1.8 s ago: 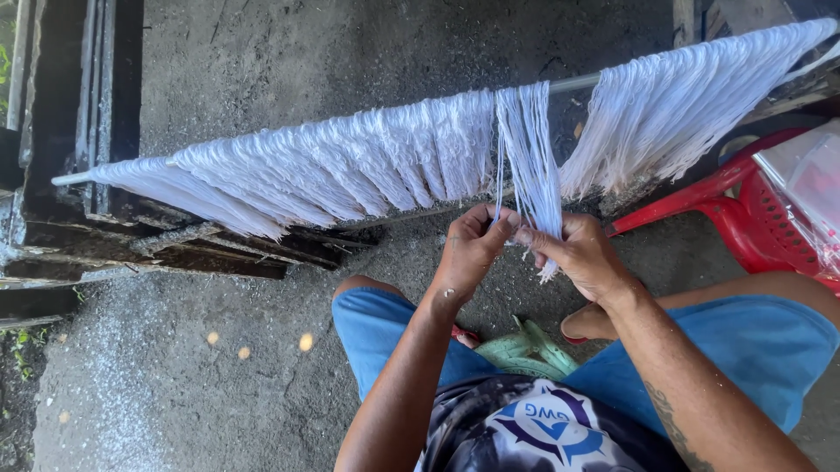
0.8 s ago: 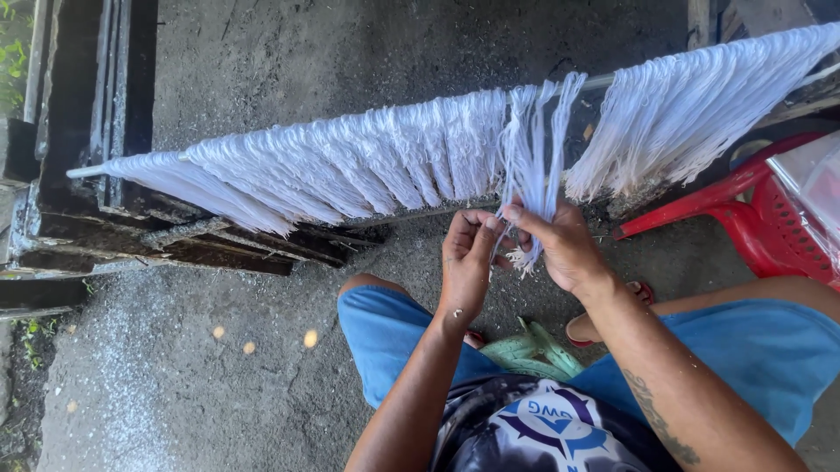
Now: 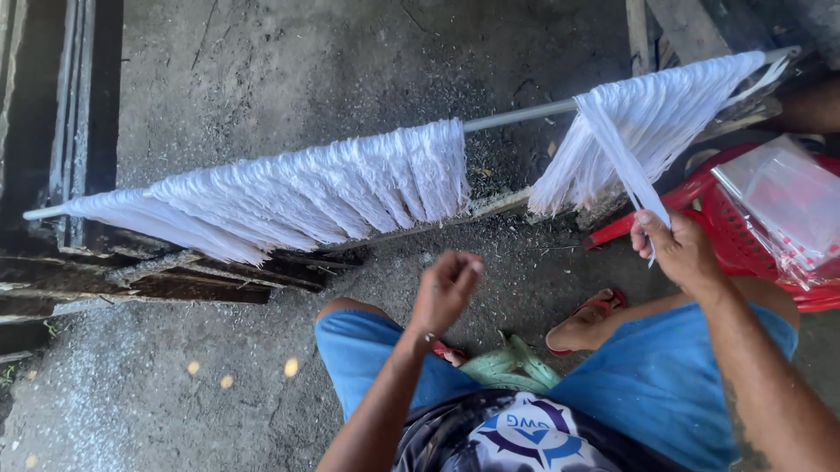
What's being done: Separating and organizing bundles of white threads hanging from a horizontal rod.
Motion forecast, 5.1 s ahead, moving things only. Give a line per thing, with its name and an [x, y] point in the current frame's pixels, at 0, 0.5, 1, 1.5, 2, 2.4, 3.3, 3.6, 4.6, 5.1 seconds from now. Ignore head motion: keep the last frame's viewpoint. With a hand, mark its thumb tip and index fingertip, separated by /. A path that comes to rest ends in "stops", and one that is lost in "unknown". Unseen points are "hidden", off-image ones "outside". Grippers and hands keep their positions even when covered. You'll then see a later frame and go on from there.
white thread bundle: hidden [451, 158] [503, 157] [520, 170] [531, 199] [509, 188] [497, 180] [507, 181] [500, 188] [498, 184]
left hand: [479, 267]/[480, 268] [436, 148]/[444, 114] [465, 148]/[436, 123] [459, 150]/[439, 116] [476, 194]/[469, 173] [518, 224]/[512, 219] [508, 205]/[517, 195] [531, 213]/[532, 201] [514, 229]/[513, 238] [497, 229]/[499, 237]
right hand: [643, 212]/[634, 232] [466, 150]/[462, 136] [507, 127]/[502, 133] [511, 202]/[501, 204] [521, 288]/[506, 299] [520, 220]/[517, 210] [522, 288]/[508, 290] [557, 250]/[550, 252] [550, 223]/[553, 220] [501, 225]/[496, 222]

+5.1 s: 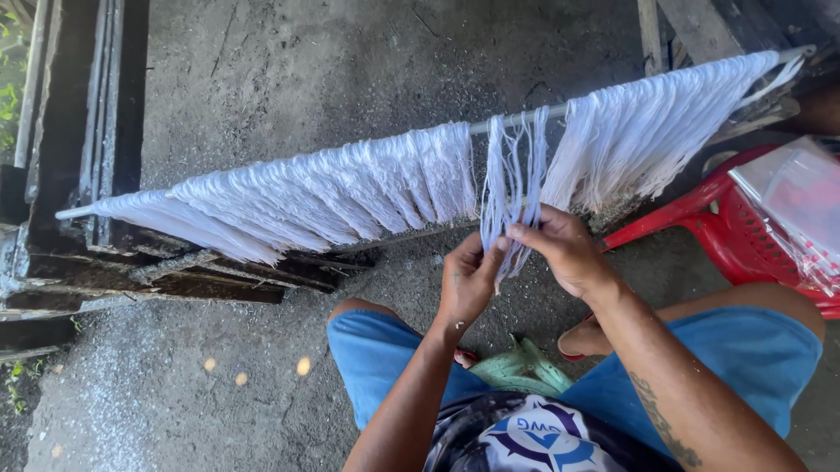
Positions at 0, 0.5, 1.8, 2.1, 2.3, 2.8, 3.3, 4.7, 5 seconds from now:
white thread bundle: [511, 190] [514, 187] [511, 197] [519, 190] [534, 189] [527, 187] [552, 187] hidden hidden
left hand: [509, 234]/[511, 243] [476, 244]/[480, 239] [494, 252]/[503, 254] [484, 242]/[492, 241] [465, 241]/[473, 232] [492, 261]/[504, 267] [521, 303]/[524, 329] [476, 152]/[450, 129] [451, 155]/[444, 129]
right hand: [513, 230]/[508, 227] [553, 203]/[562, 212] [493, 244]/[493, 248] [511, 239]/[514, 239] [550, 231]/[548, 237] [512, 234]/[504, 229] [548, 230]/[533, 230] [506, 142]/[506, 140] [501, 181]/[497, 190]

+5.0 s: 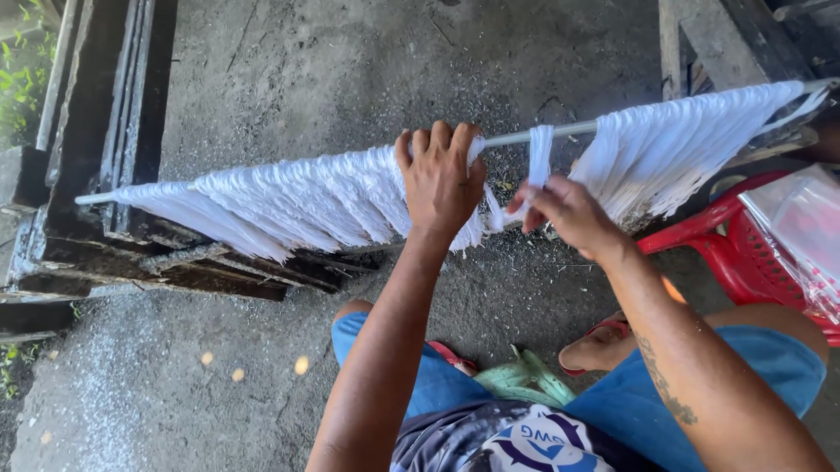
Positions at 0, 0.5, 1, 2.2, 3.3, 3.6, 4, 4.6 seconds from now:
white thread bundle: [535, 177] [545, 211] [540, 206] [546, 205] [535, 215] [527, 217] [536, 219] [536, 219]
left hand: [473, 163]/[469, 137] [525, 222]/[522, 198] [548, 234]/[551, 225] [485, 242]/[498, 241] [547, 250]/[544, 253] [537, 263]/[535, 264] [551, 280]/[547, 279] [558, 262]/[556, 256]
right hand: [523, 192]/[517, 201] [539, 276]/[523, 280] [548, 282]/[539, 288] [611, 241]/[601, 253] [591, 250]/[584, 253] [603, 238]/[603, 241] [548, 267]/[549, 266] [565, 272]/[565, 272]

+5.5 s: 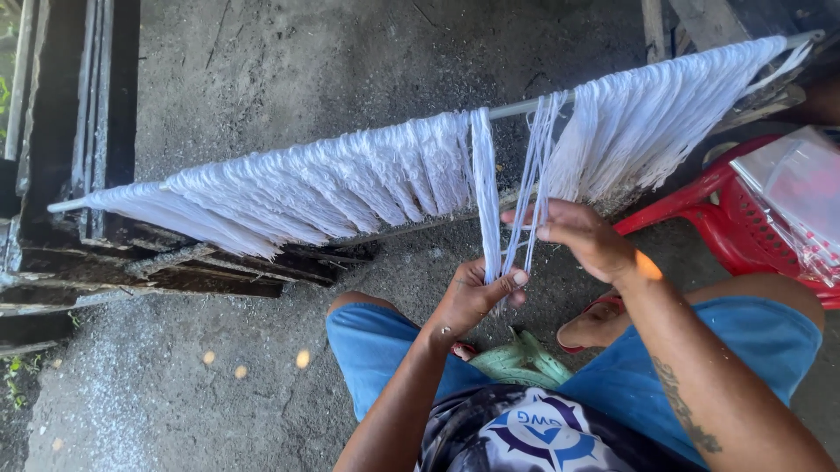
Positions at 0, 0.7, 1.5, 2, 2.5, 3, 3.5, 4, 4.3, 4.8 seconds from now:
white thread bundle: [509, 194] [510, 189] [510, 186] [507, 185] [508, 183] [514, 184] [523, 185] [525, 186] [529, 179] [524, 189]
left hand: [529, 274]/[527, 283] [474, 233]/[485, 228] [468, 234]/[475, 233] [491, 236]/[494, 246] [451, 233]/[463, 230] [487, 240]/[486, 239] [475, 247]/[472, 243] [464, 236]/[470, 239] [444, 237]/[453, 237] [515, 280]/[515, 288]
right hand: [534, 233]/[517, 231] [545, 206]/[530, 209] [548, 214]/[538, 220] [494, 230]/[497, 234] [540, 219]/[525, 231] [505, 226]/[496, 221] [519, 226]/[514, 225] [511, 233]/[510, 230] [545, 216]/[538, 221] [505, 239]/[491, 244]

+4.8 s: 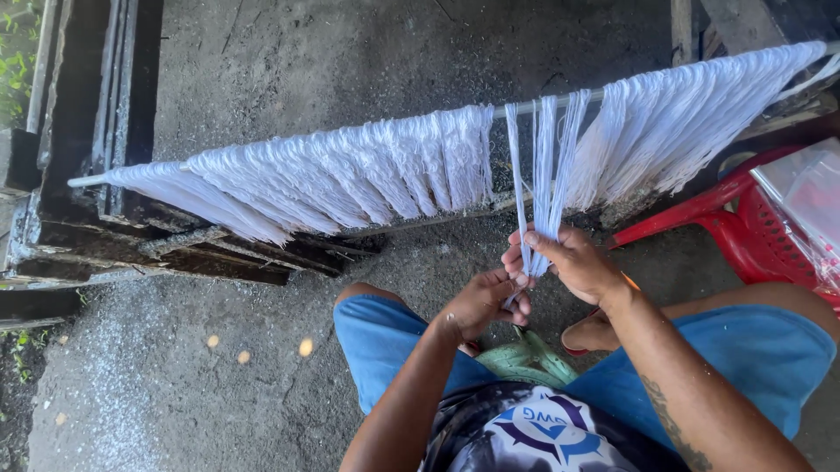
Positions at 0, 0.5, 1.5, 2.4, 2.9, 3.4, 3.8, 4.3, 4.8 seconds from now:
white thread bundle: [543, 186] [545, 185] [647, 161] hidden hidden hidden hidden hidden hidden
white thread bundle: hidden hidden hidden [496, 144] [521, 155] [524, 179] [528, 181] [524, 184] [531, 188]
left hand: [528, 278]/[528, 286] [550, 177]/[563, 163] [505, 274]/[517, 270] [449, 131]/[459, 95] [450, 137]/[460, 101] [521, 221]/[521, 207] [518, 230]/[513, 227] [530, 236]/[529, 238] [499, 242]/[513, 240]
right hand: [522, 236]/[507, 240] [535, 280]/[519, 285] [662, 194]/[638, 213] [503, 120]/[495, 103] [511, 163]/[493, 174] [529, 288]/[520, 274] [559, 218]/[554, 218] [542, 249]/[546, 240] [562, 229]/[545, 227]

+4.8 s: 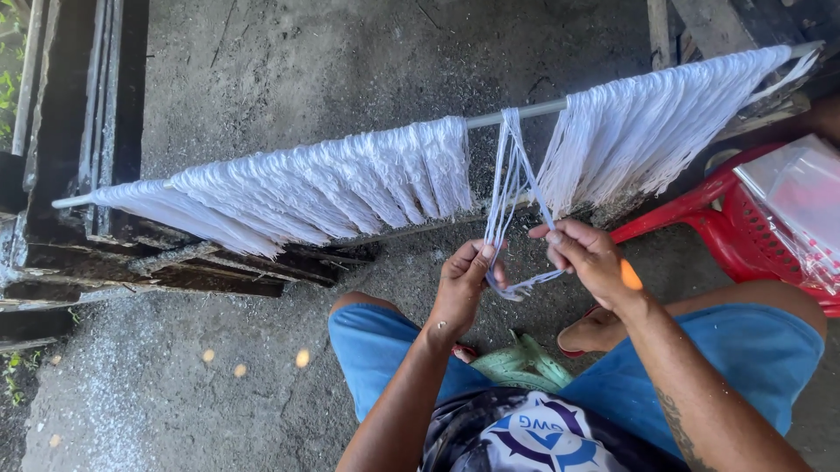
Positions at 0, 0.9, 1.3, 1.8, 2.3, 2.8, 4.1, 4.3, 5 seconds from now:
left hand: [489, 248]/[503, 245] [501, 254]/[502, 248] [509, 219]/[508, 216] [523, 225]/[520, 221] [503, 221]/[500, 220] [500, 264]/[506, 278] [442, 146]/[438, 116] [445, 148]/[446, 106] [466, 146]/[444, 120]
right hand: [551, 233]/[534, 231] [497, 240]/[497, 239] [506, 233]/[509, 237] [510, 233]/[513, 232] [552, 217]/[547, 215] [537, 225]/[525, 228] [549, 264]/[543, 252] [488, 161]/[484, 145] [491, 133]/[488, 137]

